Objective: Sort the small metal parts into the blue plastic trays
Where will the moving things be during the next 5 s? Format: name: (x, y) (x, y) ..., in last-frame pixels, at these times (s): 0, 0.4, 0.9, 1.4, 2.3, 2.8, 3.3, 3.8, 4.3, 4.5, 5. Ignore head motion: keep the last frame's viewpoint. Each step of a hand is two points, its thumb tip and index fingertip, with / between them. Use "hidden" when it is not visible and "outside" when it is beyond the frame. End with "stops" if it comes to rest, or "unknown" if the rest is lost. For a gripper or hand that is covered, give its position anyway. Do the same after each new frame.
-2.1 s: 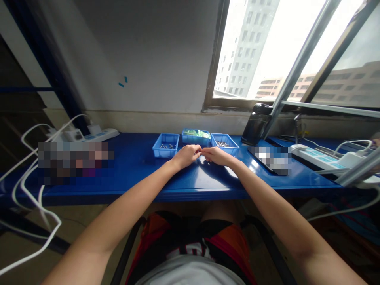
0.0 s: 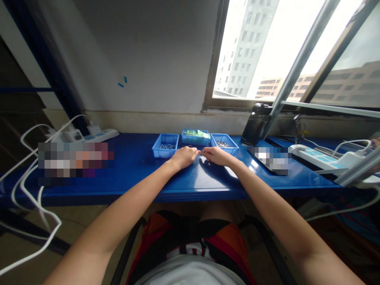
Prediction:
left hand: (200, 152)/(195, 157) (200, 152)/(195, 156) (200, 152)/(198, 153) (201, 156)/(201, 154) (199, 156)/(195, 158) (195, 156)/(195, 156) (197, 155)/(195, 156) (198, 154)/(195, 156) (200, 154)/(199, 153) stops

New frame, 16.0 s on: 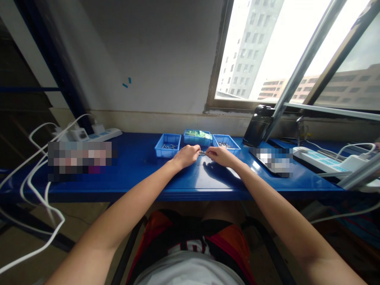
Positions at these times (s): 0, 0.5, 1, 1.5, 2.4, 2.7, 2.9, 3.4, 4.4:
small thin metal part: (203, 152) (203, 152) (204, 152) (204, 152) (201, 154) (204, 155) (205, 156) (221, 142) hidden
right hand: (207, 155)/(206, 157) (207, 155)/(207, 156) (206, 156)/(205, 158) (207, 154)/(207, 156) (207, 157)/(205, 158) (206, 158)/(202, 157) (206, 158)/(203, 158) (221, 142)/(220, 141) (206, 156)/(203, 155)

